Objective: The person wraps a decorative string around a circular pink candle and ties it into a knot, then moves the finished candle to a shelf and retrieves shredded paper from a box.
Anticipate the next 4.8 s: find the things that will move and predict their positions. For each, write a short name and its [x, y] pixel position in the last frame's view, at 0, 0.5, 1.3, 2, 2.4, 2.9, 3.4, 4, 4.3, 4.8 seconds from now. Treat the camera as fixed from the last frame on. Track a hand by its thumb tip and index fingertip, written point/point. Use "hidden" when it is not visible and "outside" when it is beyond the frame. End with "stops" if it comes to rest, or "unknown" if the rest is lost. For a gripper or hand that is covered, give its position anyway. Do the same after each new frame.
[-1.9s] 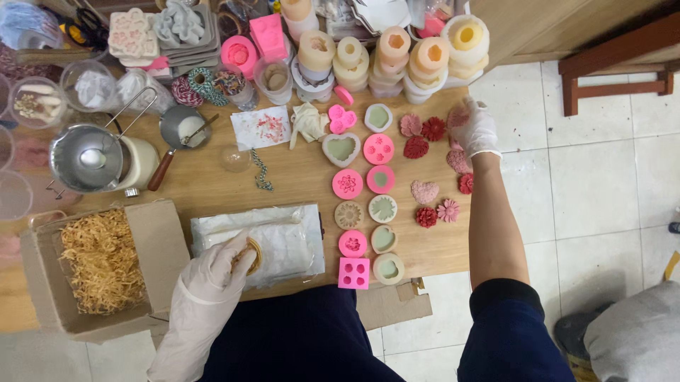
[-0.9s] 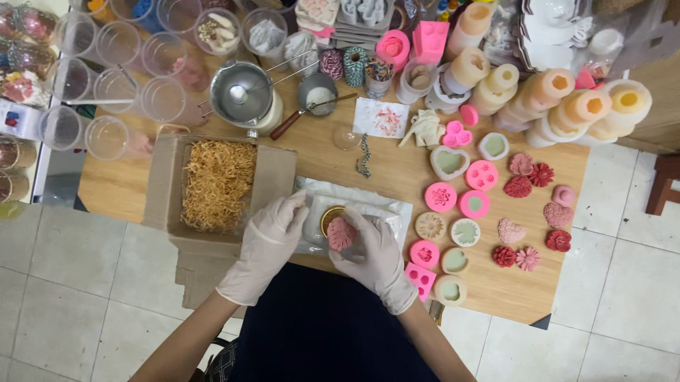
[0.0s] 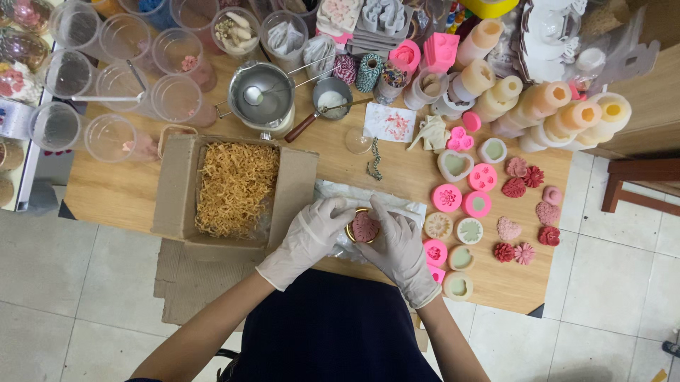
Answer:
pink flower candle: [364, 227] [368, 224] [350, 241] [338, 238] [350, 238] [364, 228] [371, 223] [371, 223] [369, 221] [361, 220]
round gold base: [361, 226] [368, 224] [349, 241] [337, 237] [349, 237] [363, 228] [372, 224] [371, 224] [369, 221] [360, 220]
clear plastic dome lid: [358, 140] [358, 140] [358, 140] [358, 140] [358, 140] [358, 140] [358, 140] [358, 140] [369, 157] [394, 196]
left hand: [343, 231]/[353, 211] [339, 247]/[355, 211] [327, 243]/[339, 221] [317, 247]/[325, 225] [326, 230]/[330, 215] [351, 233]/[354, 207] [371, 245]/[364, 202] [376, 250]/[363, 202] [375, 241]/[358, 198] [359, 241]/[350, 194]
right hand: [358, 246]/[376, 195] [432, 132]/[436, 121] [431, 92]/[429, 83] [433, 91]/[432, 83] [470, 77]/[470, 71] [416, 223]/[416, 219] [382, 229]/[383, 225] [401, 178]/[409, 166] [367, 155]/[362, 120] [399, 201]/[402, 178]

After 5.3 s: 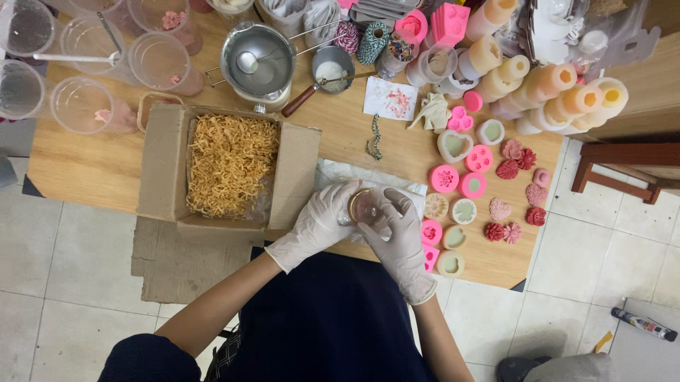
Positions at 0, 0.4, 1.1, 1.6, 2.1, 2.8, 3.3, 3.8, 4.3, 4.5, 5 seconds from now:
round gold base: [363, 207] [364, 206] [376, 216] stops
green and white string: [374, 139] [374, 139] [387, 136] [424, 149] [434, 163] [441, 182] [375, 138] [322, 150] [428, 187] [439, 188] [420, 218]
left hand: [361, 230]/[357, 181] [361, 230]/[360, 182] [358, 199]/[353, 168] [401, 153]/[407, 148] [404, 162]/[407, 170] [416, 162]/[417, 162] [261, 69]/[262, 67] [174, 77]/[172, 76] [432, 221]/[432, 179] [433, 205]/[435, 190] [382, 221]/[385, 223]
right hand: [363, 224]/[379, 193] [358, 228]/[373, 193] [388, 140]/[390, 139] [451, 154]/[439, 145] [485, 175]/[478, 163] [476, 203]/[475, 187] [462, 198]/[454, 197] [451, 209]/[448, 197] [448, 197]/[451, 188] [453, 201]/[456, 192] [476, 235]/[468, 234]

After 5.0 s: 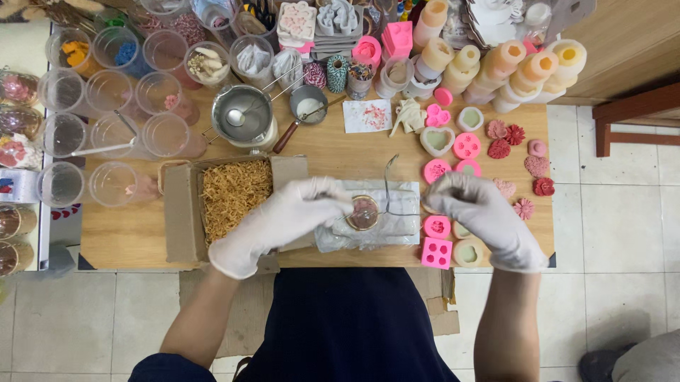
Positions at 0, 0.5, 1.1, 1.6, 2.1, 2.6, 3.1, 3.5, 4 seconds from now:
pink flower candle: [362, 212] [362, 212] [366, 211] [366, 214] [351, 212] [342, 215] [329, 215] [335, 176] [329, 156]
round gold base: [362, 212] [362, 212] [366, 213] [366, 215] [351, 213] [342, 216] [329, 216] [335, 176] [329, 156]
clear plastic dome lid: [362, 212] [362, 212] [366, 211] [366, 214] [351, 212] [342, 215] [329, 215] [335, 176] [329, 156]
green and white string: [388, 202] [361, 230] [392, 212] [389, 207] [373, 204] [357, 200] [347, 191] [332, 212] [332, 197]
left hand: [344, 207]/[349, 209] [305, 234]/[311, 236] [369, 221]/[363, 193] [370, 224]/[367, 200] [357, 220]/[345, 189] [351, 220]/[328, 196] [335, 219]/[322, 202] [340, 177]/[329, 171] [333, 149]/[328, 153]
right hand: [439, 202]/[434, 204] [418, 235]/[418, 230] [402, 217]/[407, 213] [400, 210]/[403, 206] [378, 205]/[374, 206] [366, 201]/[362, 201] [358, 188]/[354, 189] [342, 186]/[340, 177] [341, 202]/[344, 191]

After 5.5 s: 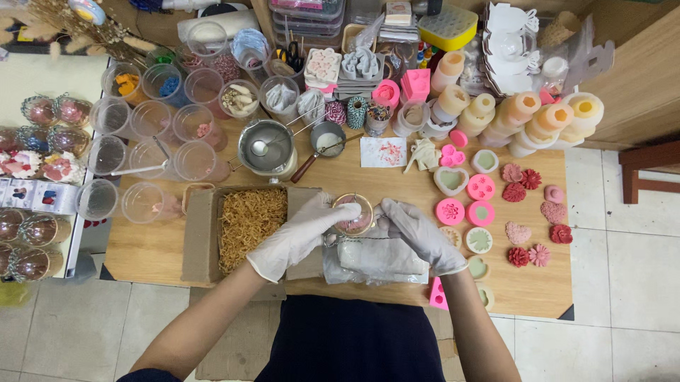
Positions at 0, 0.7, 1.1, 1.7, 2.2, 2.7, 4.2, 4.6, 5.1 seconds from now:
pink flower candle: [352, 214] [366, 239] [369, 238] [379, 239] stops
round gold base: [352, 214] [366, 239] [369, 239] [379, 240] stops
clear plastic dome lid: [352, 214] [366, 239] [369, 238] [379, 239] stops
green and white string: [345, 237] [383, 240] [391, 244] [400, 249] [407, 247] [406, 249] [386, 223] [384, 223] [390, 228]
left hand: [360, 209]/[351, 213] [369, 238]/[359, 234] [373, 248]/[360, 226] [380, 246]/[367, 224] [379, 244]/[363, 220] [352, 238]/[347, 242] [375, 223]/[376, 219] [383, 231]/[378, 226] [381, 241]/[380, 236]
right hand: [380, 212]/[373, 219] [386, 240]/[387, 239] [387, 246]/[390, 243] [403, 246]/[413, 247] [429, 252]/[444, 256] [452, 253]/[459, 241] [399, 220]/[394, 219] [402, 236]/[400, 225] [394, 240]/[388, 228]

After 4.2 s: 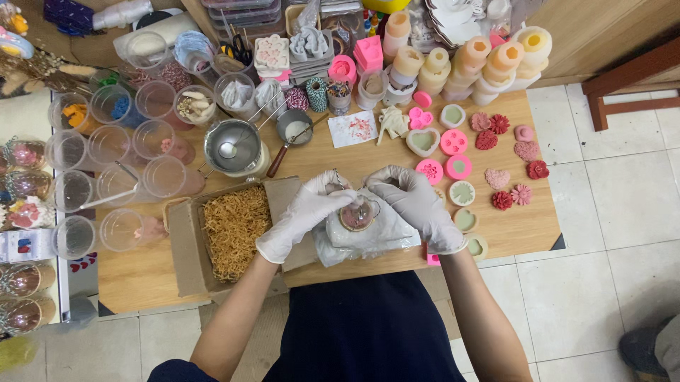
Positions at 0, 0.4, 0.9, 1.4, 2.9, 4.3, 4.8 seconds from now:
green and white string: [360, 192] [357, 192] [364, 196] [363, 206] [356, 214] [364, 206] [363, 201]
left hand: [349, 194]/[350, 190] [358, 200]/[352, 196] [357, 210]/[354, 205] [336, 224]/[340, 220] [294, 233]/[296, 234] [361, 209]/[365, 202] [363, 209]/[358, 207]
right hand: [371, 187]/[367, 186] [376, 201]/[373, 191] [370, 207]/[362, 197] [396, 200]/[390, 196] [410, 203]/[409, 201] [377, 210]/[375, 201] [376, 207]/[374, 202]

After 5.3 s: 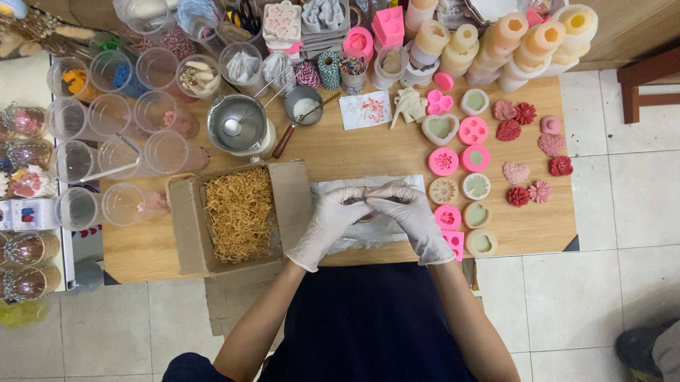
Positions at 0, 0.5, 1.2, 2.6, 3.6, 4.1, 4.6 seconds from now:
left hand: [372, 206]/[370, 194] [364, 206]/[368, 200] [368, 197]/[365, 196] [370, 200]/[364, 198] [371, 205]/[367, 203] [356, 208]/[352, 204] [357, 216]/[349, 210]
right hand: [374, 204]/[371, 197] [376, 200]/[371, 193] [379, 203]/[394, 188] [379, 203]/[380, 196] [381, 208]/[382, 196] [399, 206]/[404, 197] [403, 206]/[407, 196]

